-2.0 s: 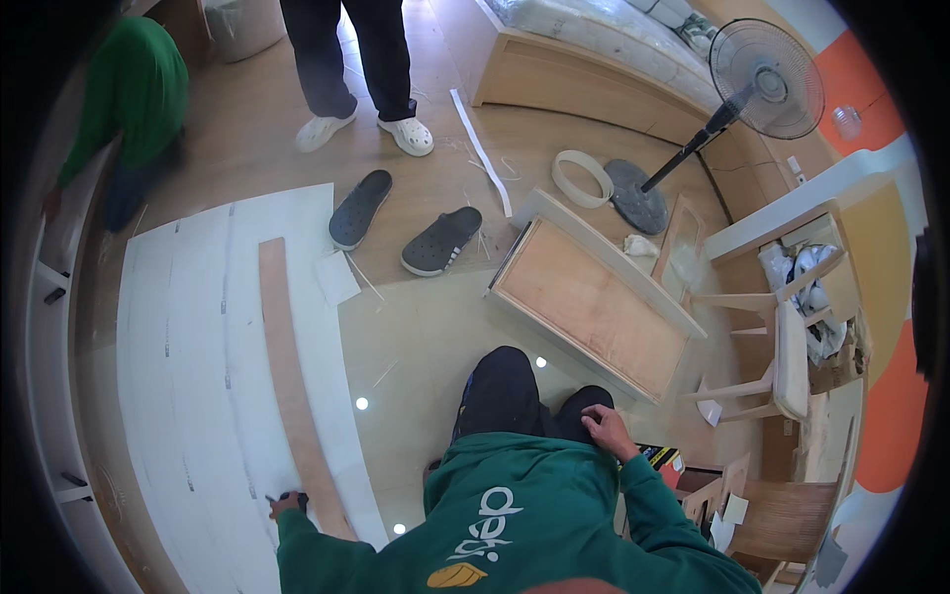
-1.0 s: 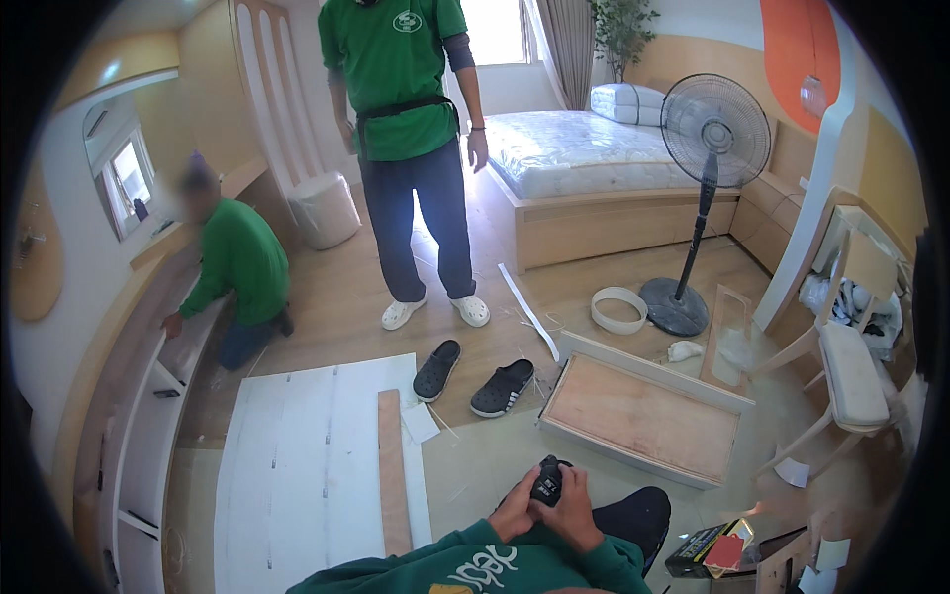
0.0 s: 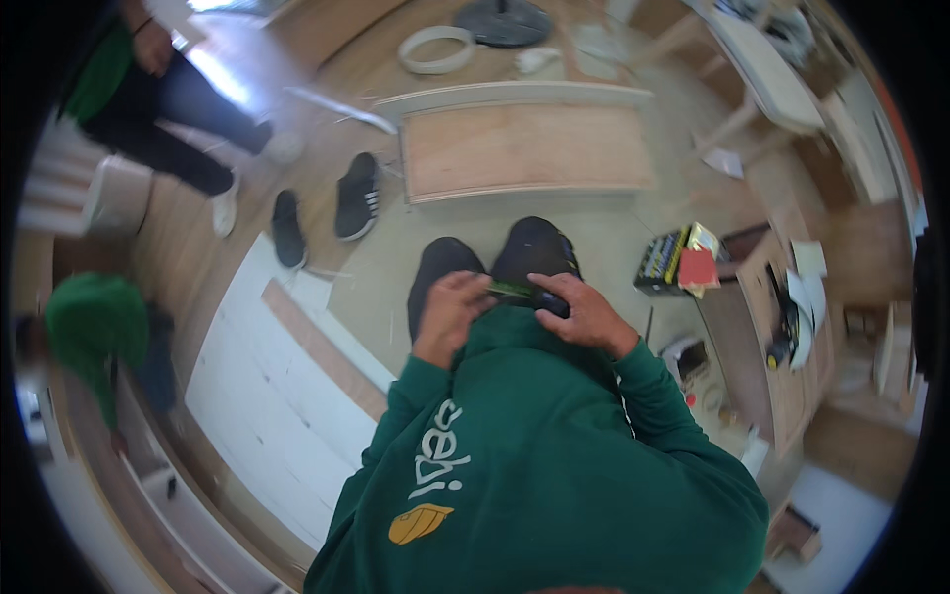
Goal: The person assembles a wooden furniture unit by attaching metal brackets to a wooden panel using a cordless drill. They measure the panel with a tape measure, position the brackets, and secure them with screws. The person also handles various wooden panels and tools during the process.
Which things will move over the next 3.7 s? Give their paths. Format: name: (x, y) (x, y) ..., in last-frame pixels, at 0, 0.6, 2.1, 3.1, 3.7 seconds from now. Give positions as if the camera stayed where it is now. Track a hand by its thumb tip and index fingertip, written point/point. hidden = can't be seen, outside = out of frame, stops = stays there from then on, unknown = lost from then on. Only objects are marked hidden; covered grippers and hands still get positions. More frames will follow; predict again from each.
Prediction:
black tape measure: (551, 301) (598, 288) (589, 267) (597, 257) (569, 172)
left hand: (480, 279)/(476, 276) (460, 274)/(441, 255) unknown
right hand: (546, 319)/(540, 282) (593, 272)/(594, 270) (587, 249)/(590, 250) (589, 253)/(591, 243) (564, 176)/(561, 170)

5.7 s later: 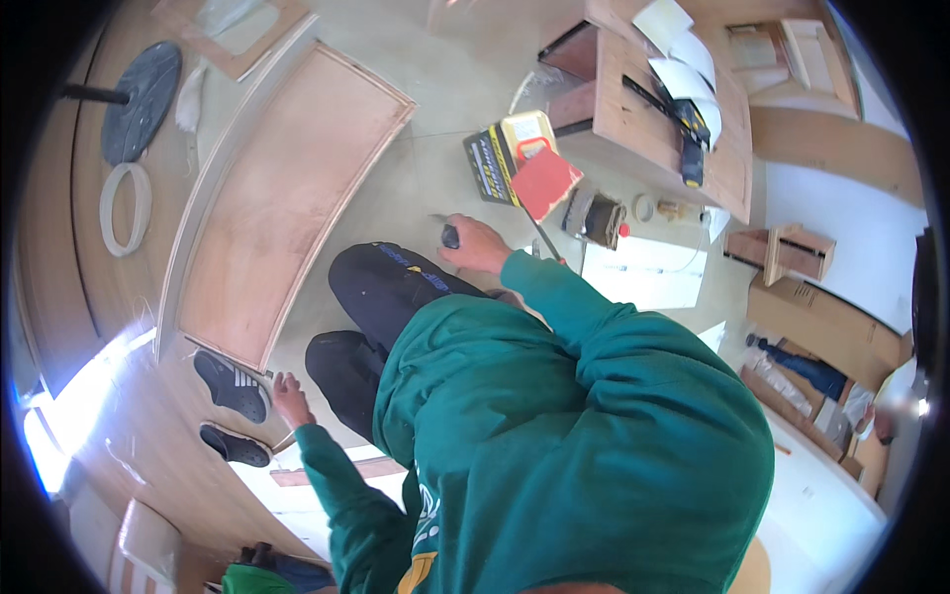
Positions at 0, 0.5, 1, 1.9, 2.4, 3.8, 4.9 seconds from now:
black tape measure: (450, 236) (402, 329) (413, 152) (344, 30) (362, 16) (360, 22) (401, 259)
long plywood strip: (349, 471) (349, 471) (349, 471) (349, 471) (349, 471) (349, 471) (458, 438)
left hand: (288, 371)/(279, 368) (375, 321)/(384, 312) (276, 338)/(273, 337) (196, 332)/(197, 330) (186, 337)/(188, 336) (271, 338)/(273, 338) (493, 405)/(494, 420)
right hand: (443, 250)/(450, 225) (413, 350)/(390, 316) (424, 164)/(395, 150) (355, 38)/(337, 31) (361, 24)/(347, 19) (367, 27)/(350, 21) (408, 266)/(372, 254)

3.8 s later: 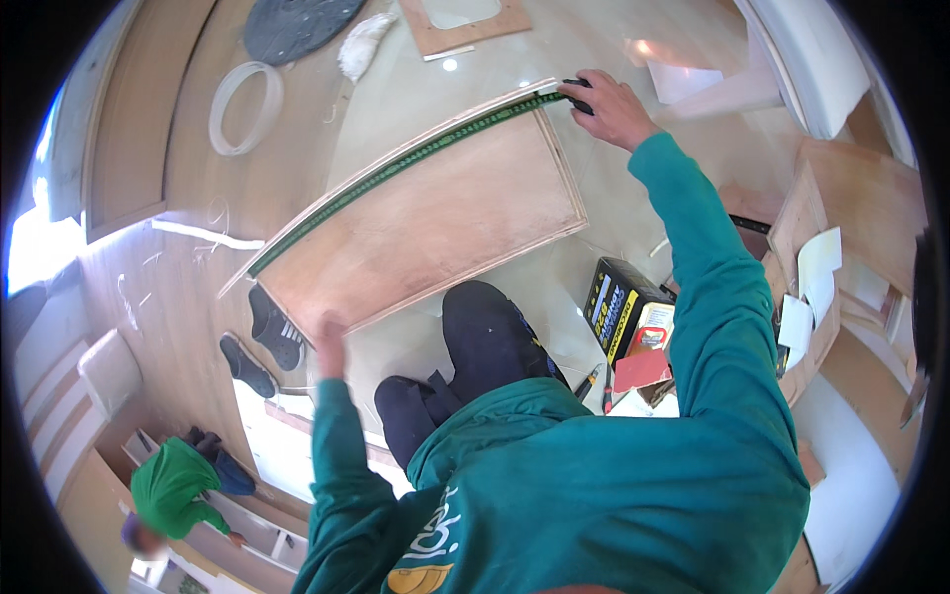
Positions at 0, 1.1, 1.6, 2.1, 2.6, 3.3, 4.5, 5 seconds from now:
black tape measure: (579, 98) (494, 359) (404, 394) (348, 356) (360, 362) stops
long plywood strip: (297, 422) (437, 484) (400, 463) (443, 423) (391, 456) stops
left hand: (338, 322)/(339, 320) (484, 455)/(477, 465) (447, 446)/(431, 460) (514, 469)/(503, 476) (340, 441)/(336, 439) (354, 445)/(348, 446) stops
right hand: (583, 111)/(570, 90) (498, 362)/(475, 337) (411, 393)/(394, 382) (356, 358)/(340, 349) (369, 362)/(354, 352) (401, 383)/(395, 369) (296, 261)/(293, 251) (298, 241)/(298, 233)

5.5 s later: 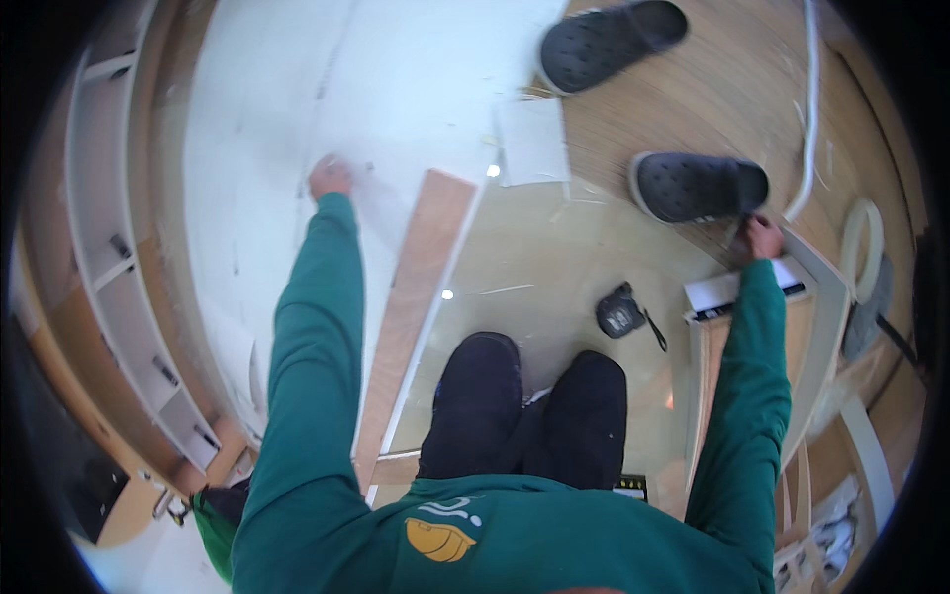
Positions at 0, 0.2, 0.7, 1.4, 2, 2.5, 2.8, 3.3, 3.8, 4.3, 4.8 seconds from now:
dark clog with white stripes: (698, 187) (698, 187) (698, 187) (676, 168) (629, 148) stops
left hand: (320, 175)/(316, 168) (331, 176)/(331, 173) (347, 178)/(344, 174) (331, 195)/(326, 190) (339, 182)/(334, 178) (353, 195)/(348, 189) (360, 199)/(361, 192) (444, 257)/(442, 253) (523, 437)/(528, 430) (498, 441)/(502, 429) (509, 399)/(510, 383)
right hand: (735, 205)/(734, 202) (738, 216)/(740, 211) (744, 231)/(741, 224) (709, 179)/(699, 193) (749, 187)/(748, 186) (754, 178)/(753, 175) (740, 156)/(741, 154) (727, 211)/(721, 200) (517, 390)/(507, 400) (614, 480)/(606, 484) (617, 551)/(617, 547)

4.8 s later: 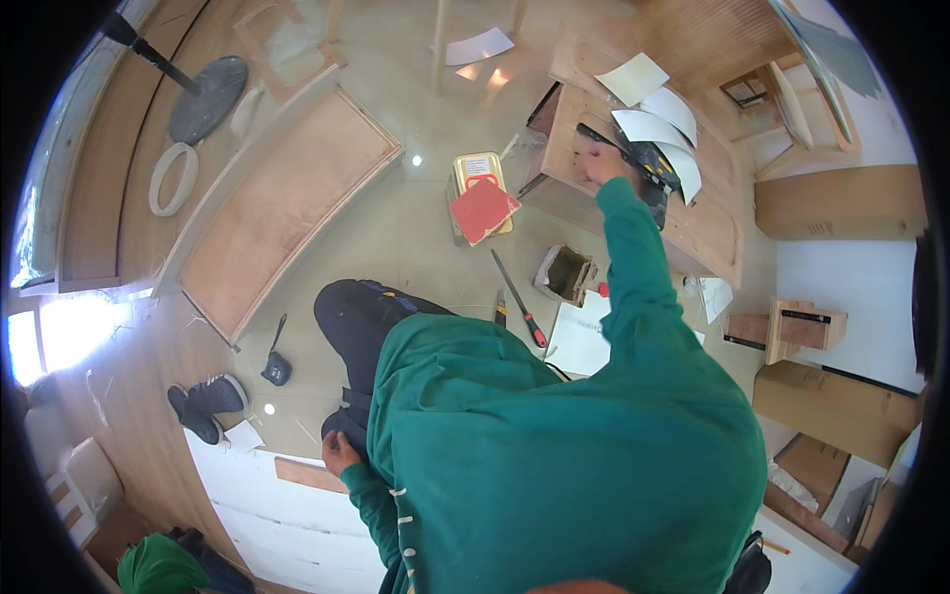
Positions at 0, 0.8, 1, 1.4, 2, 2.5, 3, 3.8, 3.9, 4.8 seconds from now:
cordless drill: (656, 171) (656, 171) (656, 171) (656, 171) (656, 171) (656, 171) (656, 171) (665, 196) (656, 192) (783, 155)
left hand: (339, 432)/(334, 430) (349, 286)/(329, 294) (348, 274)/(330, 287) (354, 269)/(334, 281) (349, 277)/(334, 287) (346, 397)/(337, 394) (354, 436)/(347, 434) (257, 380)/(256, 380) (246, 378)/(247, 378) (220, 325)/(216, 340)
right hand: (576, 155)/(575, 154) (237, 126)/(236, 125) (248, 145)/(247, 145) (245, 158)/(244, 158) (245, 142)/(245, 144) (534, 202)/(530, 199) (610, 177)/(609, 170) (658, 205)/(656, 206) (648, 205)/(650, 201) (771, 162)/(758, 154)

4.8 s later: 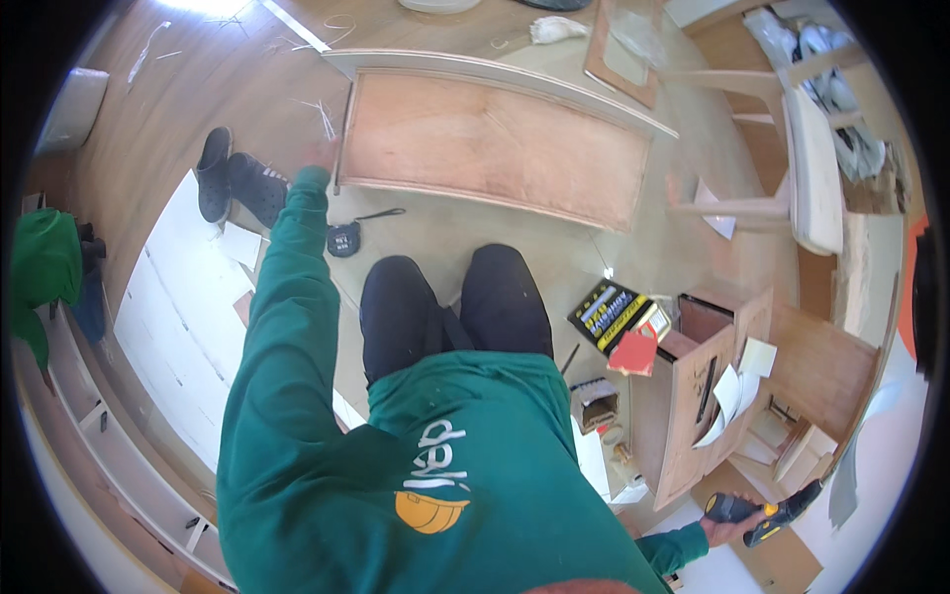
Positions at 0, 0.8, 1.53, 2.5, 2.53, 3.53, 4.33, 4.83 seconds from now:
wooden drawer: (497, 137) (499, 153) (706, 109) (746, 162) (747, 162) (748, 155) stops
cordless drill: (769, 514) (764, 289) (910, 289) hidden hidden hidden hidden hidden
left hand: (339, 142)/(316, 144) (362, 157)/(347, 155) (812, 188)/(790, 151) (838, 239)/(820, 203) (838, 240)/(820, 203) (838, 231)/(821, 196) (838, 232)/(823, 199) (839, 242)/(822, 203)
right hand: (762, 508)/(761, 497) (763, 315)/(751, 294) (909, 305)/(911, 286) unknown

